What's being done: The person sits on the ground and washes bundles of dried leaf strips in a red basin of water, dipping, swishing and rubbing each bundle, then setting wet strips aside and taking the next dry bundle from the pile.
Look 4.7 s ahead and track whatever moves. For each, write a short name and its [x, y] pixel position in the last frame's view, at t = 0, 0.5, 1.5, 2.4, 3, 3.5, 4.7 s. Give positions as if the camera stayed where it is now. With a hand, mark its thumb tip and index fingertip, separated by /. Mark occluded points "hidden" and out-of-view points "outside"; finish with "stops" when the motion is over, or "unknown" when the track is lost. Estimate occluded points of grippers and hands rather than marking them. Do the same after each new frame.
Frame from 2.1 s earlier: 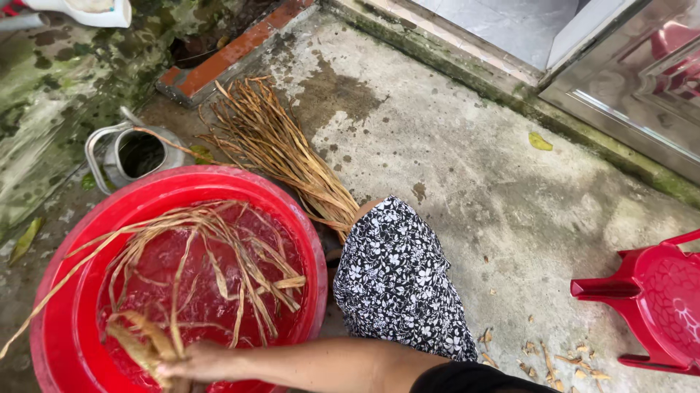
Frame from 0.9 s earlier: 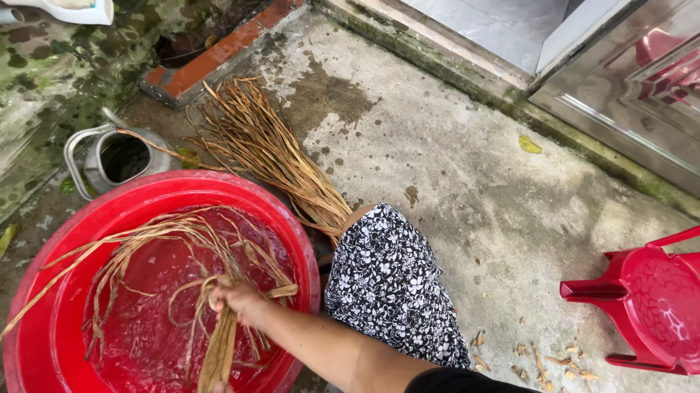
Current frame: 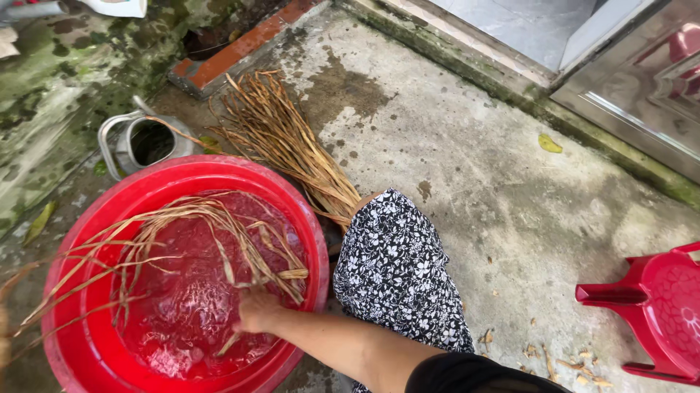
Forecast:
bundle of wet tan leaf strips: [7, 322] [106, 340] [229, 308] [88, 343] [163, 293] [96, 365] [175, 295]
left hand: [72, 324]/[82, 329] [153, 346]/[160, 342] [254, 327]/[259, 340] [159, 343]/[171, 337] [209, 323]/[197, 331] outside [221, 306]/[229, 307]
right hand: [229, 323]/[241, 295] [232, 285]/[225, 282] [237, 269]/[239, 281] [249, 283]/[252, 276] [200, 317]/[204, 328] [262, 211]/[253, 216] [202, 294]/[205, 304]

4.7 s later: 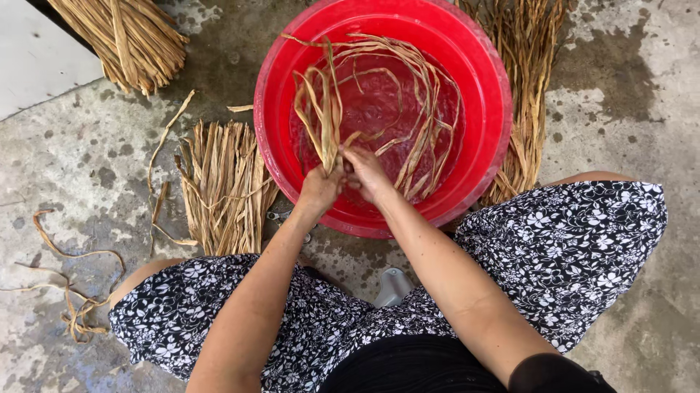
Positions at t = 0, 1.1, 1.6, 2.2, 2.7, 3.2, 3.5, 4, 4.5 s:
bundle of wet tan leaf strips: [326, 126] [259, 123] [265, 117] [344, 147] [139, 118] [302, 113] [324, 130] [201, 114] [272, 118]
left hand: [346, 164]/[348, 169] [289, 144]/[284, 134] [300, 146]/[299, 137] [358, 184]/[353, 189] [182, 122]/[191, 124] [333, 157]/[331, 151] [352, 169]/[349, 174] [225, 141]/[231, 138] [310, 138]/[310, 138]
right hand: [342, 142]/[338, 152] [366, 179]/[388, 186] [361, 168]/[360, 173] [366, 137]/[363, 147] [434, 114]/[431, 126] [368, 134]/[360, 143] [345, 143]/[338, 152] [455, 112]/[434, 120] [392, 129]/[387, 138]

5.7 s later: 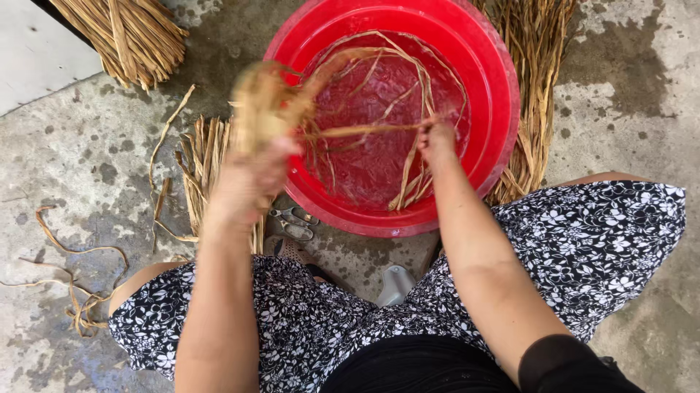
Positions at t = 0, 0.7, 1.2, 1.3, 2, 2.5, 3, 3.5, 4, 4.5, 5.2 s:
bundle of wet tan leaf strips: [265, 109] [321, 118] [353, 134] [317, 126] [296, 107] [334, 116] [322, 113] [295, 112] [319, 122] [234, 106] [232, 96]
left hand: [285, 147]/[280, 146] [349, 155]/[343, 156] [363, 176]/[363, 183] [329, 170]/[332, 179] [332, 142]/[334, 141] [357, 156]/[350, 153] [344, 150]/[340, 151] [320, 150]/[322, 152] [341, 156]/[338, 165] [258, 138]/[257, 142] [267, 106]/[265, 104]
right hand: [436, 111]/[426, 117] [370, 117]/[362, 127] [404, 127]/[398, 128] [432, 118]/[424, 126] [364, 137]/[358, 140] [385, 102]/[375, 94] [368, 108]/[369, 112] [442, 82]/[427, 91] [349, 120]/[341, 141] [463, 91]/[443, 99] [404, 113]/[396, 116]

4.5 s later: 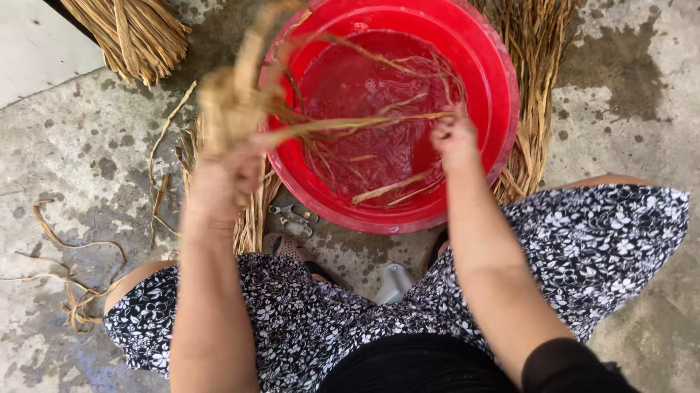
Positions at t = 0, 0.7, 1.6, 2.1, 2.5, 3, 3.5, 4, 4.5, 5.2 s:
bundle of wet tan leaf strips: [235, 109] [234, 99] [314, 103] [327, 118] [307, 103] [243, 82] [341, 120] [254, 103] [351, 128] [320, 77]
left hand: [260, 141]/[259, 145] [269, 109]/[267, 107] [344, 138]/[345, 134] [351, 153]/[349, 156] [327, 129]/[322, 144] [289, 109]/[290, 103] [360, 162]/[358, 163] [284, 135]/[286, 124] [372, 194]/[362, 196] [317, 157]/[317, 175]
right hand: [462, 95]/[442, 103] [403, 117]/[396, 119] [352, 116]/[349, 127] [414, 89]/[390, 103] [388, 122]/[377, 139] [368, 130]/[365, 132] [370, 125]/[361, 120] [440, 99]/[432, 103] [343, 145]/[340, 147] [481, 39]/[449, 62]

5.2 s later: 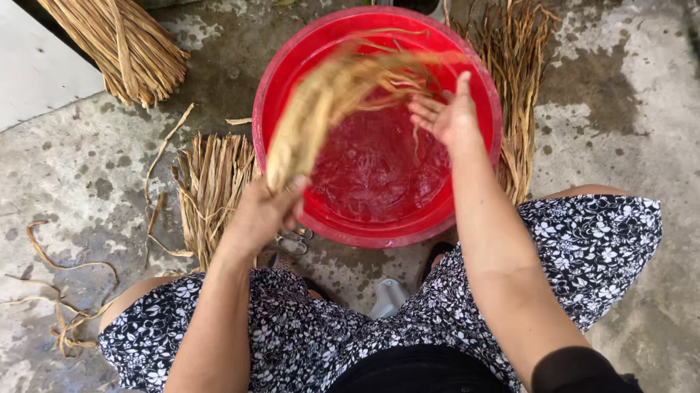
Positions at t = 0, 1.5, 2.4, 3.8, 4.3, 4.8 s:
bundle of wet tan leaf strips: [312, 109] [325, 135] [325, 152] [359, 151] [377, 128] [414, 54]
left hand: [309, 183]/[310, 201] [344, 184]/[343, 193] [352, 179]/[356, 188] [351, 211]/[336, 183] [392, 145]/[381, 124] [323, 163]/[300, 131]
right hand: [462, 68]/[434, 89] [321, 159]/[314, 165] [333, 199]/[332, 196] [386, 200]/[386, 201] [389, 147]/[400, 152] [546, 34]/[533, 36]

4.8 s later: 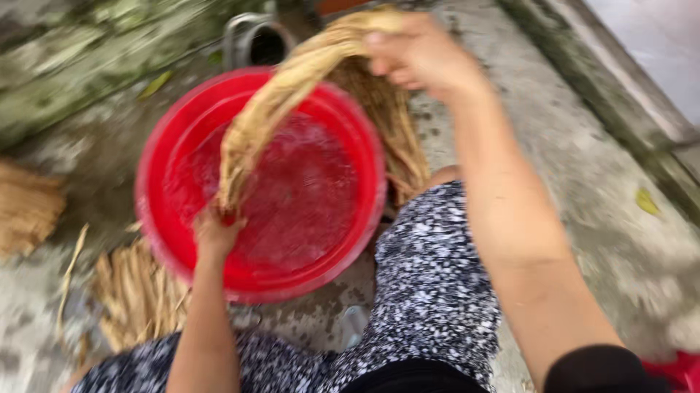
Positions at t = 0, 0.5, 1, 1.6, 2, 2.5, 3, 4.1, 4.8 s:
bundle of wet tan leaf strips: [279, 93] [242, 150] [189, 206] [247, 154] [219, 226] [271, 168] [282, 178] [277, 190] [323, 186]
left hand: [248, 216]/[213, 195] [211, 154]/[266, 148] [131, 184]/[145, 170] [224, 172]/[267, 174] [204, 184]/[206, 185] [156, 207]/[169, 197] [252, 174]/[290, 170] [241, 239]/[233, 237] [245, 237]/[241, 240]
right hand: [363, 45]/[357, 49] [235, 179]/[235, 178] [250, 230]/[247, 226] [279, 193]/[285, 190] [266, 262]/[262, 247] [351, 138]/[338, 142] [299, 217]/[292, 210] [327, 196]/[320, 180] [359, 148]/[359, 153]

